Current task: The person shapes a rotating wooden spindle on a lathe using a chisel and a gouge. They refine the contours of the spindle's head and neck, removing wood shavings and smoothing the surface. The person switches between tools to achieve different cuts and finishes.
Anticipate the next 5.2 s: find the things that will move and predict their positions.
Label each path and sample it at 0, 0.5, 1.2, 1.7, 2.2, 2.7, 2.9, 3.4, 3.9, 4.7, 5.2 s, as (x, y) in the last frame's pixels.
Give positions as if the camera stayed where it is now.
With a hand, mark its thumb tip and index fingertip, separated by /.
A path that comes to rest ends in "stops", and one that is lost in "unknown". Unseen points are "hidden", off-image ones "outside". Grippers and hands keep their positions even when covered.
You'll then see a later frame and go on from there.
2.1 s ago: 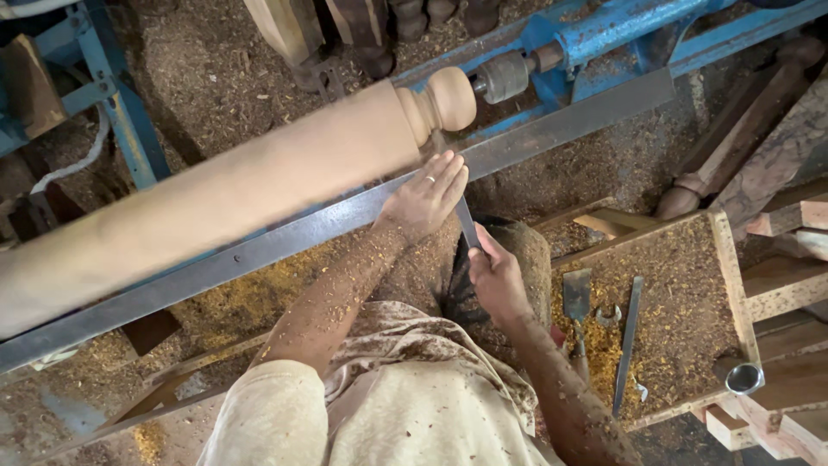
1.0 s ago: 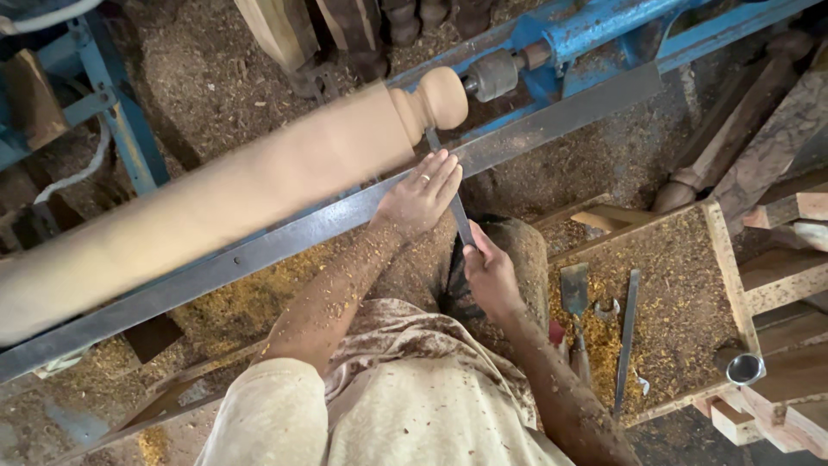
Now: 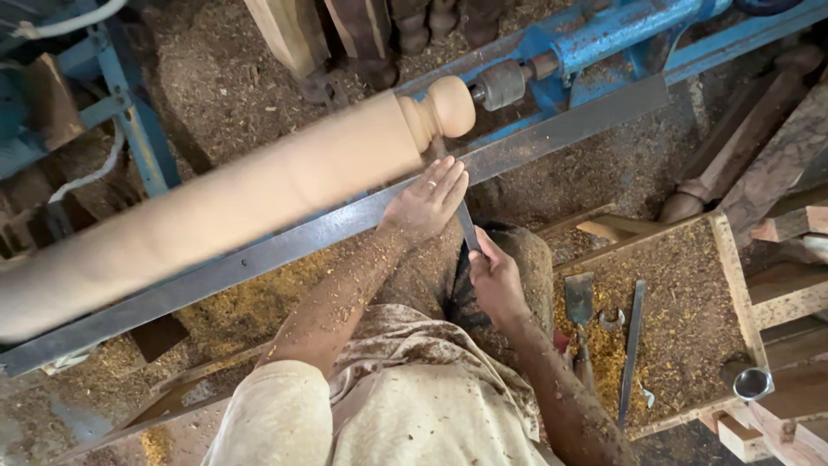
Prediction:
dark flat steel chisel: (466, 224) (465, 222) (476, 210) (475, 212) (476, 210) (475, 210) (476, 209) (538, 256) hidden hidden hidden
shiny narrow steel chisel: (631, 352) (631, 352) (631, 352) (631, 352) (631, 352) (631, 352) (631, 352) (631, 352) (618, 291) (456, 197) (448, 157)
left hand: (452, 204)/(463, 174) (452, 202)/(461, 170) (453, 200)/(467, 169) (454, 200)/(465, 167) (453, 198)/(465, 166) (453, 199)/(467, 165) (454, 195)/(467, 164) (450, 229)/(456, 202) (459, 245)/(461, 225) (440, 213)/(463, 188) (442, 201)/(456, 169)
right hand: (469, 253)/(465, 227) (470, 252)/(466, 227) (491, 249)/(485, 220) (491, 243)/(490, 217) (487, 241)/(485, 212) (486, 244)/(485, 216) (487, 243)/(486, 217) (537, 317)/(550, 296) (608, 327)/(605, 333) (447, 255)/(447, 235) (436, 242)/(444, 209)

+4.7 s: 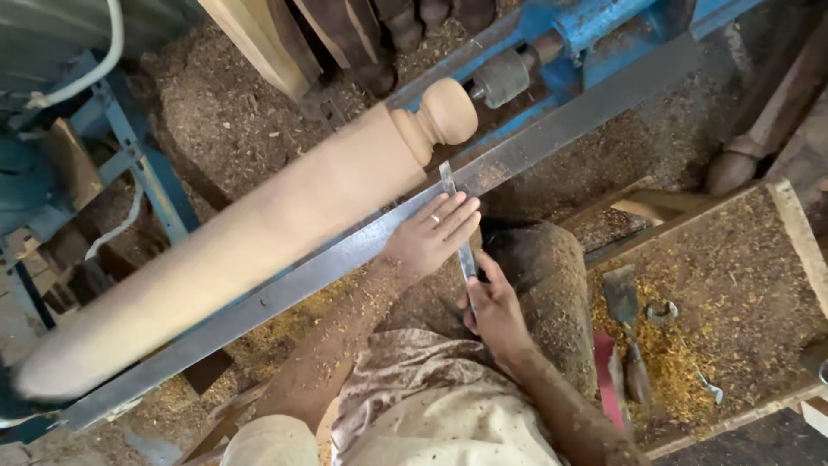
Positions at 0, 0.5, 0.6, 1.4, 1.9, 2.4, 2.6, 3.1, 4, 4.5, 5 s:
shiny narrow steel chisel: (463, 246) (449, 198) (449, 198) (494, 201) (496, 177) (499, 176) (503, 182) (501, 175) (604, 292) (706, 339) (681, 353)
left hand: (457, 238)/(479, 211) (458, 225)/(470, 191) (459, 224)/(470, 190) (468, 218)/(486, 183) (470, 212)/(483, 176) (470, 212)/(484, 177) (471, 215)/(487, 180) (470, 211)/(486, 174) (493, 258)/(495, 242) (495, 266)/(484, 271) (491, 269)/(480, 270)
right hand: (471, 279)/(470, 255) (458, 266)/(463, 229) (457, 265)/(462, 228) (524, 233)/(513, 210) (526, 223)/(513, 199) (521, 227)/(518, 203) (522, 230)/(526, 228) (530, 211)/(522, 209) (590, 277)/(585, 263) (647, 334)/(659, 324) (607, 323)/(624, 318)

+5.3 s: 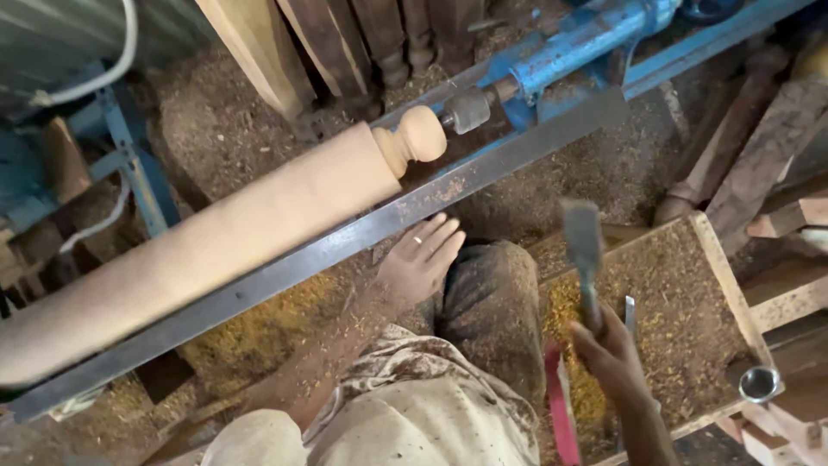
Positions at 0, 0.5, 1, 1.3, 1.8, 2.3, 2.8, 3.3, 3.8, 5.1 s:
wide chisel with wooden handle: (587, 287) (501, 196) (480, 213) (466, 224) (452, 242) (436, 249) (422, 249) (420, 249) (444, 240) (563, 269)
left hand: (447, 262)/(460, 239) (457, 237)/(474, 204) (464, 235)/(463, 210) (461, 231)/(458, 216) (455, 227)/(451, 223) (453, 229)/(448, 224) (448, 233)/(443, 225) (449, 232)/(445, 224) (461, 233)/(456, 211) (498, 258)/(490, 253)
right hand: (574, 329)/(579, 325) (526, 259)/(523, 236) (500, 268)/(504, 240) (486, 275)/(491, 249) (463, 286)/(469, 259) (438, 287)/(447, 263) (415, 285)/(424, 262) (413, 281)/(422, 261) (449, 280)/(453, 261) (549, 316)/(559, 316)

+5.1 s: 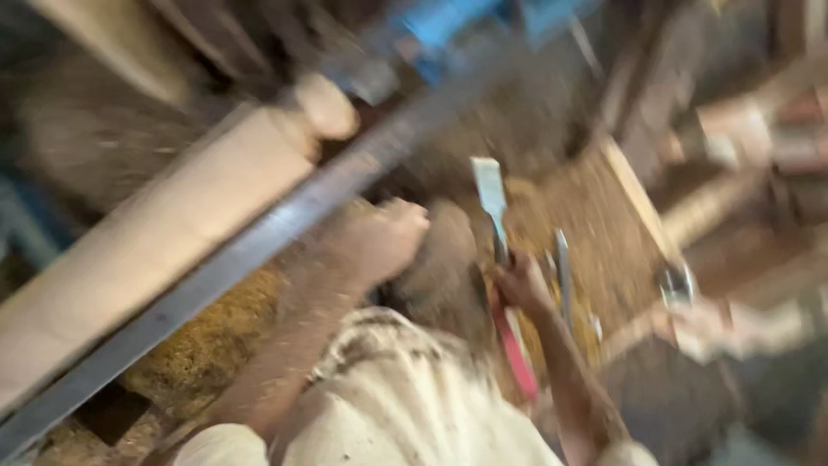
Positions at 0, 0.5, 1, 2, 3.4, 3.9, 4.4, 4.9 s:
wide chisel with wooden handle: (497, 223) (572, 296) stops
red sandpaper strip: (515, 352) (531, 325) (546, 338) (365, 169) (360, 184) (352, 179) (354, 180) (343, 163)
left hand: (424, 223)/(416, 218) (401, 286)/(399, 275) (420, 295)/(421, 281) (344, 119)/(355, 120) (326, 142)/(325, 116) (318, 148)/(310, 122) (326, 139)/(319, 117) (319, 147)/(311, 125)
right hand: (492, 270)/(502, 269) (543, 331)/(546, 335) (544, 327)/(538, 318) (406, 182)/(400, 157) (338, 152)/(339, 163) (331, 155)/(341, 165) stops

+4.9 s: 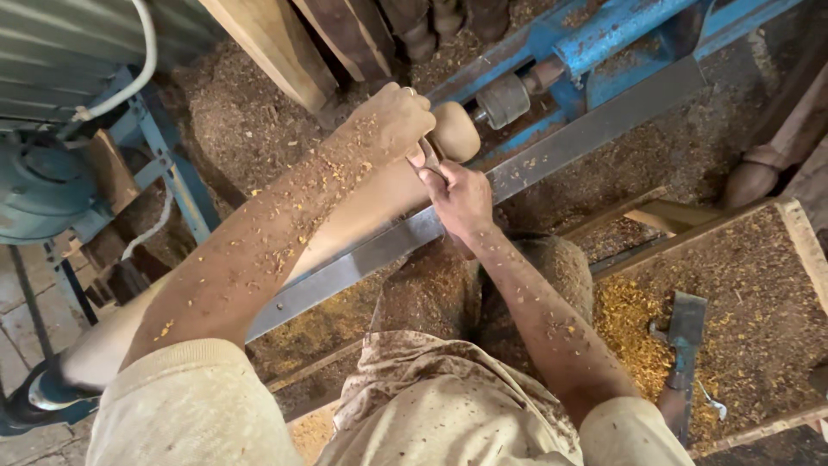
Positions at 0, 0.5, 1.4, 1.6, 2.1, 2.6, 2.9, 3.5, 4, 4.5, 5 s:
red sandpaper strip: (442, 188) (449, 206) (449, 211) (448, 209) (447, 215) (446, 212) (464, 203) (454, 237) stops
left hand: (415, 163)/(410, 140) (429, 151)/(420, 139) (427, 150)/(424, 132) (430, 150)/(426, 136) (425, 153)/(420, 136) (427, 140)/(422, 130) (427, 131)/(423, 118) (420, 168)/(415, 143) (429, 152)/(423, 137) (421, 163)/(416, 142) (426, 152)/(422, 135)
right hand: (425, 172)/(436, 178) (429, 168)/(431, 158) (429, 167)/(433, 162) (430, 164)/(434, 157) (428, 165)/(432, 155) (431, 163)/(434, 157) (440, 159)/(443, 153) (425, 184)/(432, 179) (428, 176)/(433, 170) stops

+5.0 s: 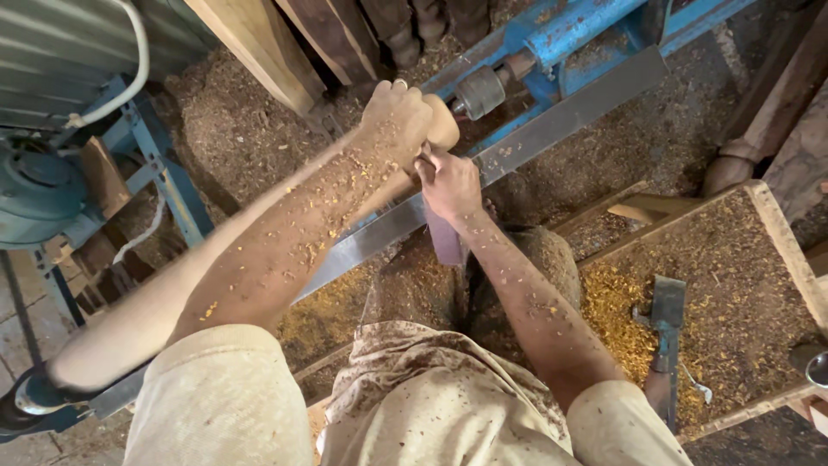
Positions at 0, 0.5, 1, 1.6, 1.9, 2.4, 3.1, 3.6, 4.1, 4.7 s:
red sandpaper strip: (440, 220) (437, 223) (443, 204) (428, 160) (435, 163) (450, 220) (433, 211) (431, 208) (448, 144) (424, 155)
left hand: (416, 141)/(411, 124) (413, 130)/(413, 120) (422, 118)/(420, 115) (413, 133)/(402, 134) (414, 135)/(405, 138) (424, 132)/(414, 133) (422, 128)/(413, 128) (439, 130)/(436, 128) (430, 111)/(421, 110) (404, 133)/(400, 135)
right hand: (417, 159)/(422, 156) (421, 157)/(421, 150) (429, 155)/(432, 142) (434, 169)/(428, 146) (437, 165)/(433, 149) (438, 170)/(428, 151) (424, 149)/(435, 152) (428, 149)/(440, 149) (449, 147)/(449, 128) (436, 169)/(428, 146)

